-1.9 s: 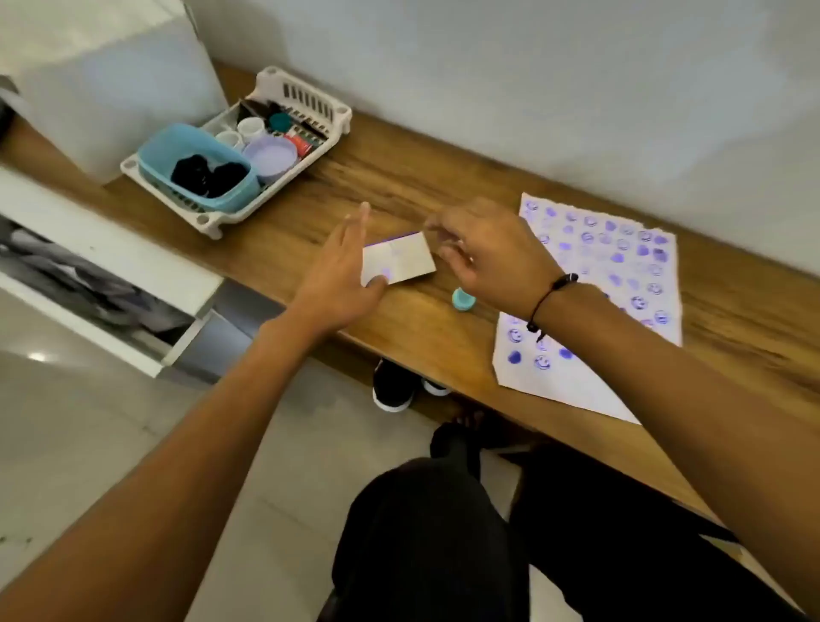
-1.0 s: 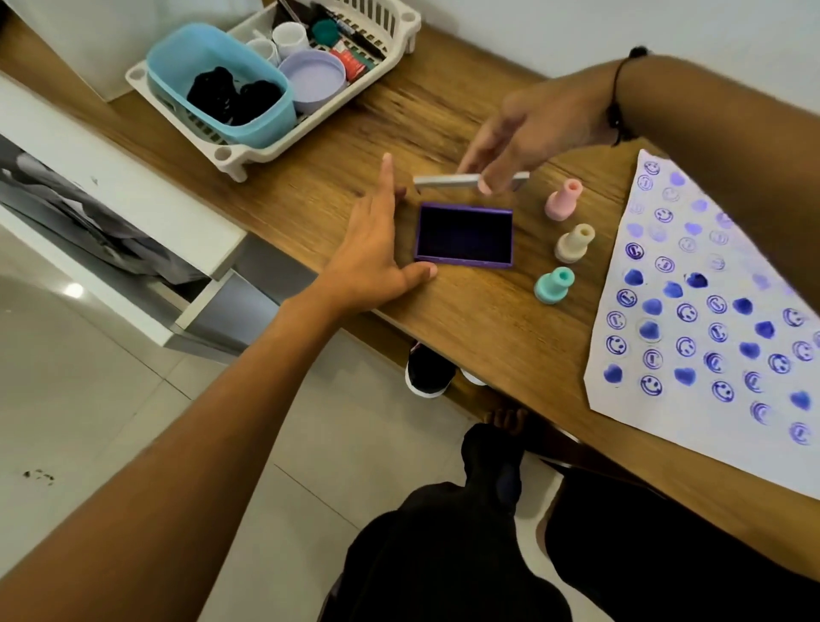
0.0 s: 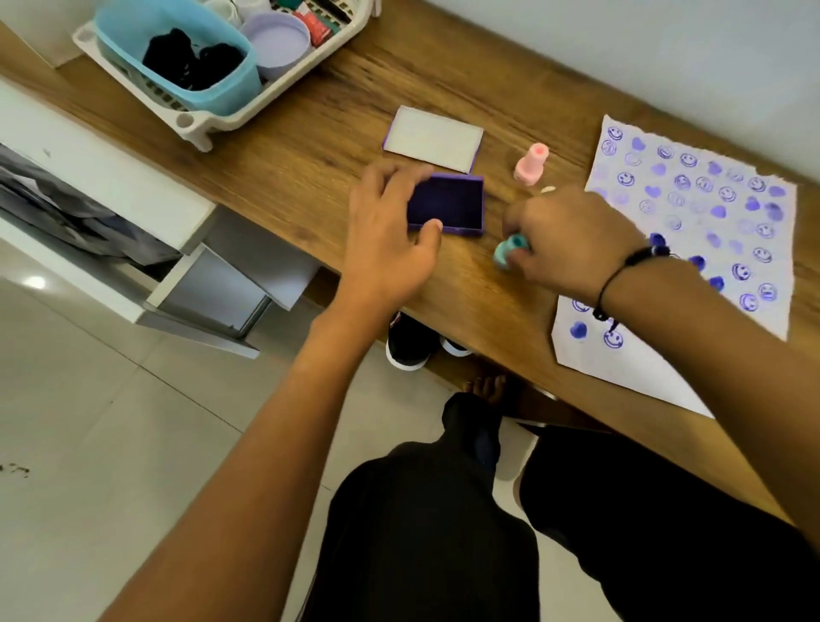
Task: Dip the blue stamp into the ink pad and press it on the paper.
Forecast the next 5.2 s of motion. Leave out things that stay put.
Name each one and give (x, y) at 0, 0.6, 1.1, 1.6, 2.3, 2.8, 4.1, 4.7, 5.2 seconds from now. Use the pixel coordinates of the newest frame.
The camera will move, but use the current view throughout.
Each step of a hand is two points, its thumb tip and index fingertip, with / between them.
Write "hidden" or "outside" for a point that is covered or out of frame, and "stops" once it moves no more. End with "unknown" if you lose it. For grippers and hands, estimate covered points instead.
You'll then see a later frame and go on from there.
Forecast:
blue stamp: (511, 250) (479, 232) (431, 172) (429, 188) (437, 166) (426, 202) (680, 349) (652, 352) (656, 349)
blue stamp cap: (504, 260) (470, 233) (377, 194) (385, 187) (386, 196) (393, 198) (641, 316) (627, 325) (627, 324)
left hand: (437, 217)/(427, 160) (466, 229)/(476, 233) (379, 189)/(388, 202) (386, 187)/(394, 190) (385, 196)/(392, 196) (393, 199)/(399, 198) (639, 302)/(649, 323) (626, 303)/(632, 320) (625, 304)/(631, 321)
right hand: (504, 242)/(510, 230) (486, 222)/(478, 223) (431, 160)/(425, 148) (429, 186)/(426, 174) (440, 160)/(425, 156) (426, 204)/(429, 184) (678, 349)/(675, 338) (650, 348)/(654, 337) (654, 348)/(656, 338)

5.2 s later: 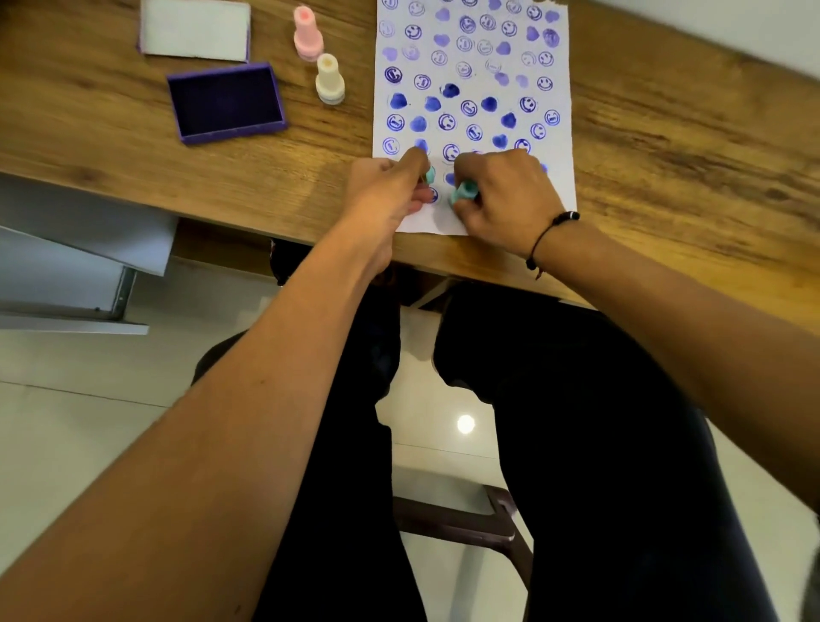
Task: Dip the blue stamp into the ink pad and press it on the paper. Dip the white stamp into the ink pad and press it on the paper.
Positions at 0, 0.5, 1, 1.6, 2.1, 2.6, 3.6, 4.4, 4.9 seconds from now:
blue stamp: (464, 192) (478, 175) (517, 136) (484, 132) (380, 128) (338, 117) stops
white stamp: (329, 78) (329, 78) (329, 78) (329, 78) (329, 78) (329, 78) (260, 49) (225, 81) (233, 101)
blue stamp cap: (430, 176) (429, 174) (433, 160) (464, 149) (365, 140) (336, 134) stops
white stamp cap: (331, 95) (331, 95) (331, 95) (331, 95) (331, 95) (331, 95) (259, 56) (187, 121) (222, 116)
left hand: (423, 156)/(430, 171) (424, 155)/(431, 173) (428, 143)/(436, 162) (460, 143)/(470, 156) (357, 138)/(372, 149) (299, 117)/(310, 121) (234, 33)/(256, 55) (155, 103)/(177, 109) (186, 96)/(208, 101)
right hand: (460, 191)/(464, 183) (470, 175)/(473, 161) (506, 140)/(512, 133) (474, 130)/(478, 125) (369, 130)/(365, 123) (319, 87)/(353, 90) (245, 21)/(245, 35) (212, 54)/(192, 54) (223, 91)/(218, 76)

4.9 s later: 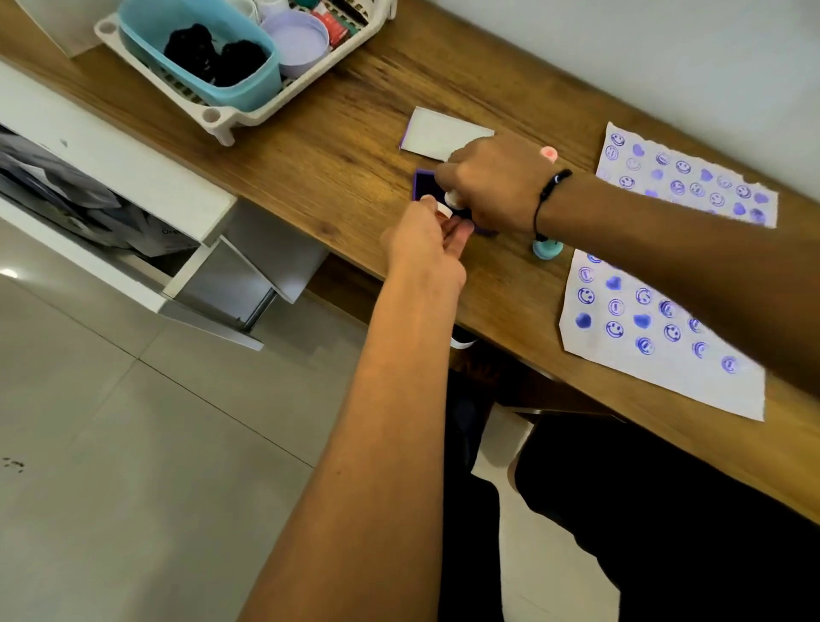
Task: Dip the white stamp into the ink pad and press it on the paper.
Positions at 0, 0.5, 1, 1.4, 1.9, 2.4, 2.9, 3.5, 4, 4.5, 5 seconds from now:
white stamp: (455, 199) (455, 199) (455, 198) (563, 155) (706, 351) (690, 353) (675, 353) (683, 352) outside (813, 346) (749, 264)
white stamp cap: (443, 209) (440, 213) (441, 206) (474, 207) (657, 305) (642, 310) (643, 313) (651, 314) (667, 298) (703, 314) (719, 263)
left hand: (440, 194)/(446, 198) (436, 196)/(438, 203) (437, 191)/(441, 195) (475, 189)/(483, 197) (668, 292)/(665, 301) (665, 298)/(635, 299) (667, 297)/(630, 297) (665, 300)/(652, 309) (672, 277)/(673, 300) (706, 297)/(714, 316) (704, 248)/(706, 270)
right hand: (459, 192)/(457, 179) (461, 196)/(456, 193) (459, 193)/(457, 192) (561, 163)/(559, 144) (704, 345)/(701, 340) (695, 345)/(689, 342) (679, 342)/(682, 335) (689, 345)/(681, 340) (795, 347)/outside (792, 337)/(807, 342) (732, 255)/(731, 256)

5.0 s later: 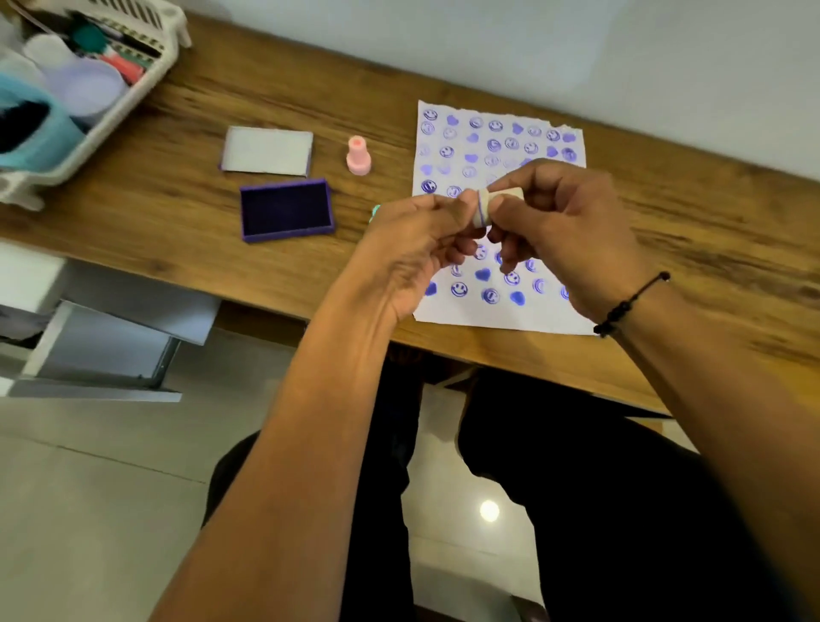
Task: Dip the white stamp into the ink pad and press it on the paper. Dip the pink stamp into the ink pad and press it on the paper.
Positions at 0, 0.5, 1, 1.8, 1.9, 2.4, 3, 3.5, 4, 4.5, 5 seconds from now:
white stamp: (497, 204) (380, 149) (380, 178) stops
pink stamp: (357, 155) (357, 155) (357, 159) (282, 159) (281, 160) (279, 213) (275, 215) (312, 172) (571, 291) (557, 302) (551, 306)
white stamp cap: (478, 209) (376, 159) (380, 190) stops
pink stamp cap: (359, 168) (359, 168) (356, 166) (252, 199) (233, 209) (266, 233) (273, 233) (269, 236) (528, 301) (520, 299) (520, 298)
left hand: (473, 198)/(477, 218) (322, 130)/(349, 160) (311, 147)/(332, 155) (258, 194)/(260, 190) (236, 202)/(236, 200) (271, 230)/(269, 223) (272, 228)/(280, 225) (276, 219)/(277, 219) (522, 292)/(530, 281) (510, 289)/(523, 285) (510, 298)/(525, 287)
right hand: (488, 199)/(484, 200) (379, 137)/(392, 138) (346, 133)/(371, 128) (274, 165)/(266, 151) (276, 159)/(265, 153) (276, 204)/(278, 189) (271, 212)/(276, 198) (311, 173)/(317, 167) (565, 281)/(562, 281) (555, 286)/(554, 286) (545, 292)/(556, 296)

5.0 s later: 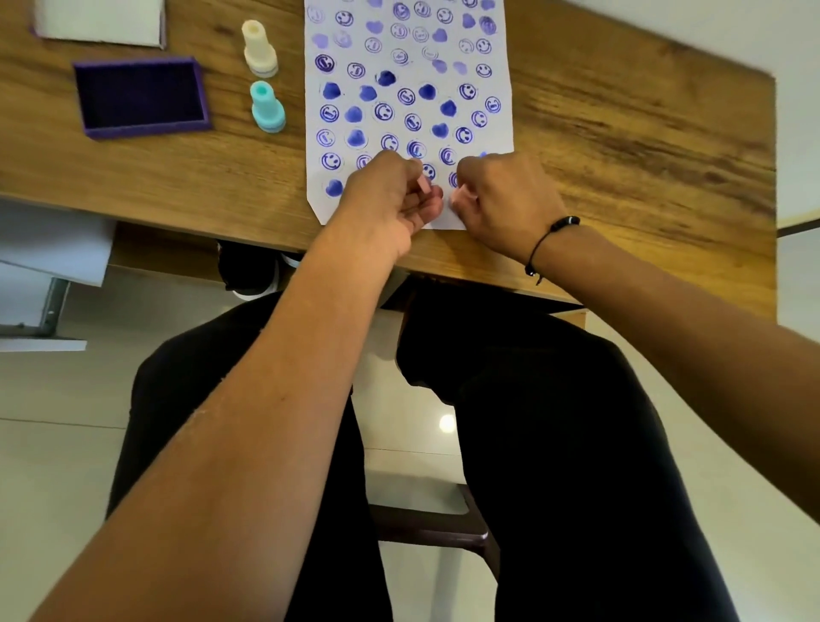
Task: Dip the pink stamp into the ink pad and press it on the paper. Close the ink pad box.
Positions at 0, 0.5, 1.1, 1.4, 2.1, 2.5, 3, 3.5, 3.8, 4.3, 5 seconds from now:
white ink pad lid: (100, 18) (100, 18) (100, 18) (100, 18) (100, 18) (100, 18) (100, 18) (89, 1) outside (118, 120) (137, 100)
pink stamp: (461, 196) (458, 197) (543, 152) (510, 129) (324, 50) outside outside stops
pink stamp cap: (423, 183) (430, 183) (426, 157) (467, 136) (310, 65) outside (242, 10) stops
left hand: (421, 192)/(433, 176) (427, 170)/(438, 174) (424, 152)/(432, 141) (462, 126)/(469, 136) (313, 32)/(337, 88) outside (129, 15)/(150, 17) (75, 30)/(88, 25) outside/(13, 29) (48, 110)/(45, 116) (116, 133)/(57, 25)
right hand: (458, 184)/(471, 190) (457, 188)/(464, 185) (522, 137)/(534, 144) (487, 123)/(492, 131) (315, 50)/(328, 69) outside outside (106, 29)/(117, 2) outside (114, 166)/(123, 81) (143, 142)/(137, 50)

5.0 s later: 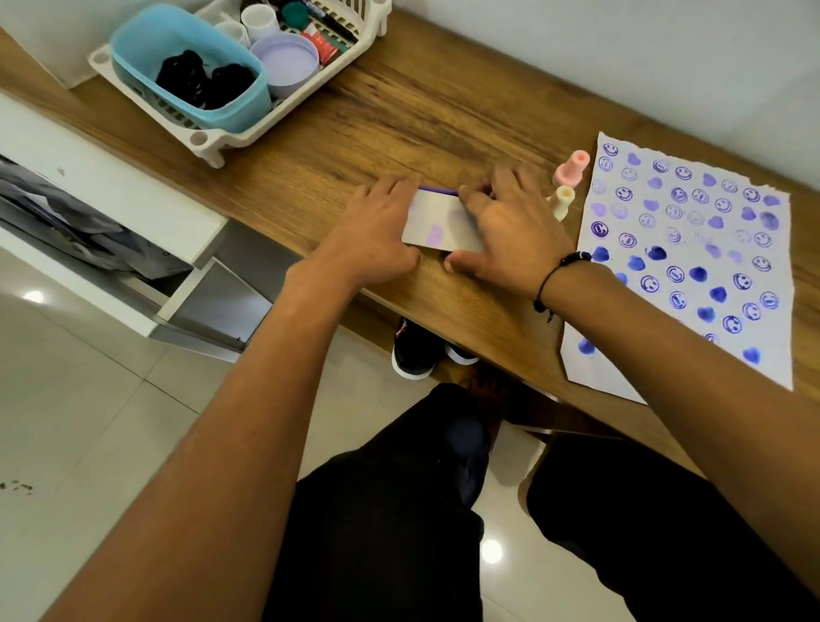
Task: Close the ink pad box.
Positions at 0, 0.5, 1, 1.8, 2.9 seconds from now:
right hand: (438, 256)/(461, 187) (441, 251)/(465, 188) (440, 241)/(458, 184) (431, 240)/(454, 185) (494, 225)/(493, 185)

